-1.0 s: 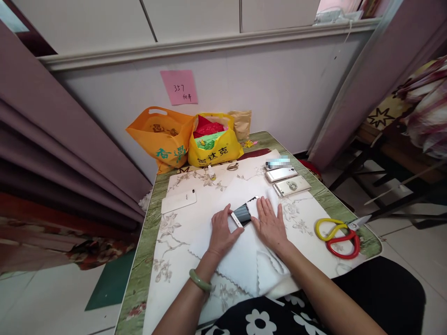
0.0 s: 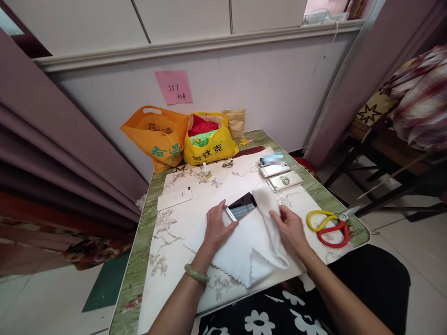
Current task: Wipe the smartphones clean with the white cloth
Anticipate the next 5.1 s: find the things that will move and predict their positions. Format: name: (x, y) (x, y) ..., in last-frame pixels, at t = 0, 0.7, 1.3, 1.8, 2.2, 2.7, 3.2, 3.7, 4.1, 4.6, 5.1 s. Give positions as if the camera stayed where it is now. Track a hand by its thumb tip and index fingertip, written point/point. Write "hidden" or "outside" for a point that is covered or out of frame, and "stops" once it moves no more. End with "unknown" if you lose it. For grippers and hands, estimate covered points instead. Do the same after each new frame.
white cloth with zigzag edges: (243, 240) (246, 231) (244, 222) (248, 219) (244, 221) (239, 222) stops
left hand: (234, 221)/(227, 202) (234, 226)/(230, 203) (225, 225)/(232, 203) (224, 226)/(233, 205) (225, 225)/(233, 205) (227, 228)/(233, 204) (226, 226)/(233, 204) (225, 221)/(232, 203) (224, 223)/(232, 203) stops
right hand: (272, 212)/(274, 217) (274, 240)/(268, 239) (237, 228)/(236, 209) (246, 231)/(242, 213) (236, 238)/(238, 215) (237, 235)/(237, 216) (240, 225)/(242, 210) (243, 219)/(250, 203) (247, 218)/(252, 204) (243, 223)/(248, 205) (240, 226)/(242, 209)

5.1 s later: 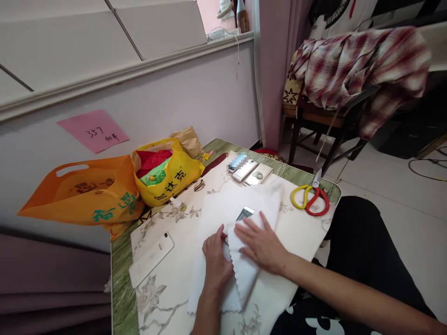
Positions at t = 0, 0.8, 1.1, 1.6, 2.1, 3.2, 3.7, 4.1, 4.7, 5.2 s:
gold smartphone with white front: (239, 223) (242, 228) (241, 227) (242, 228) (231, 228) (231, 230) (231, 230) (230, 228) (228, 231) (232, 230)
left hand: (226, 255)/(223, 228) (231, 255)/(224, 228) (231, 254)/(224, 228) (230, 256)/(227, 233) (218, 243)/(222, 256) (225, 242)/(218, 237) (227, 253)/(221, 238) (219, 255)/(217, 239) stops
right hand: (240, 249)/(234, 228) (248, 253)/(244, 231) (242, 255)/(237, 232) (247, 251)/(239, 245) (258, 256)/(248, 245) (237, 255)/(235, 227) (230, 249)/(225, 228) (230, 260)/(220, 240) (238, 236)/(232, 220) (240, 245)/(231, 230)

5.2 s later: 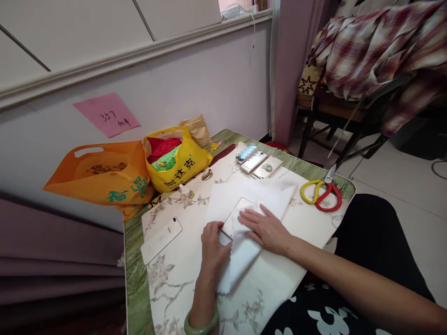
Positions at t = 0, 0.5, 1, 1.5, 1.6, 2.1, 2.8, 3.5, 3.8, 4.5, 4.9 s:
left hand: (224, 241)/(225, 228) (226, 240)/(225, 228) (226, 241)/(225, 227) (226, 240)/(225, 228) (227, 241)/(226, 228) (227, 243)/(226, 223) (233, 237)/(229, 223) (231, 241)/(234, 230) (235, 242)/(235, 236) stops
right hand: (245, 232)/(237, 217) (244, 242)/(235, 224) (243, 252)/(235, 230) (240, 252)/(234, 229) (246, 248)/(239, 227) (241, 248)/(234, 228) (253, 217)/(251, 196) (249, 220)/(243, 203) (239, 243)/(232, 222) (251, 222)/(245, 204) (244, 238)/(236, 219)

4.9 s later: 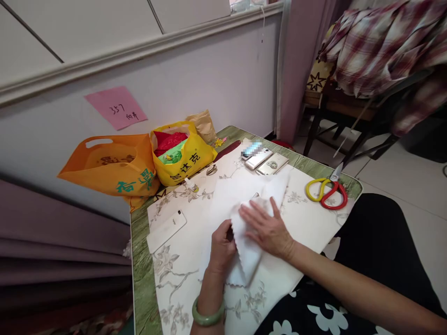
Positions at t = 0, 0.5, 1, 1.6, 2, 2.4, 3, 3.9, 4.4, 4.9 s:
gold smartphone with white front: (244, 213) (243, 213) (244, 215) (241, 214) (238, 220) (244, 212) (245, 212) (239, 224) (245, 213) (246, 214)
right hand: (247, 231)/(241, 212) (247, 231)/(237, 216) (248, 230)/(239, 213) (255, 214)/(257, 192) (253, 211)/(254, 191) (253, 210)/(255, 192) (253, 210)/(255, 192) (253, 196)/(250, 192) (233, 242)/(226, 220) (237, 225)/(229, 217)

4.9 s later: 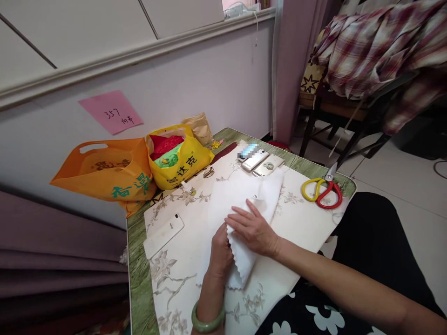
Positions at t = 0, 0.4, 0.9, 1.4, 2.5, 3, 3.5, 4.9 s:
gold smartphone with white front: (244, 216) (242, 220) (239, 223) (239, 227) (235, 226) (236, 227) (229, 209) (236, 216)
white cloth with zigzag edges: (245, 227) (246, 225) (245, 226) (246, 228) (249, 223) (254, 225) (246, 217) (252, 233)
left hand: (235, 235)/(238, 232) (232, 235)/(241, 226) (234, 234)/(240, 227) (234, 235)/(238, 229) (233, 236)/(235, 234) (250, 234)/(248, 216) (228, 212)/(238, 206) (227, 212)/(240, 204)
right hand: (235, 228)/(227, 219) (249, 212)/(241, 205) (244, 219)/(234, 211) (236, 229)/(226, 220) (255, 210)/(249, 204) (239, 209)/(232, 206) (236, 194)/(236, 201) (250, 224)/(241, 216)

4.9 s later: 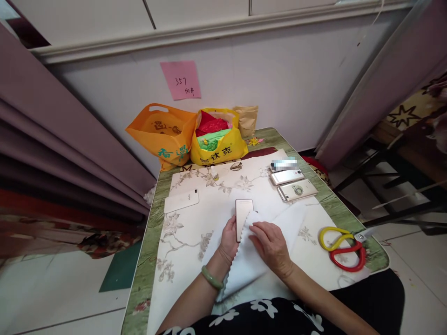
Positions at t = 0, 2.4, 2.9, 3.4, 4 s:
white cloth with zigzag edges: (253, 245) (252, 245) (248, 235) stops
right hand: (255, 236)/(249, 225) (238, 258)/(235, 228) (243, 239)/(242, 215) (245, 226)/(246, 206) (248, 228)/(247, 209)

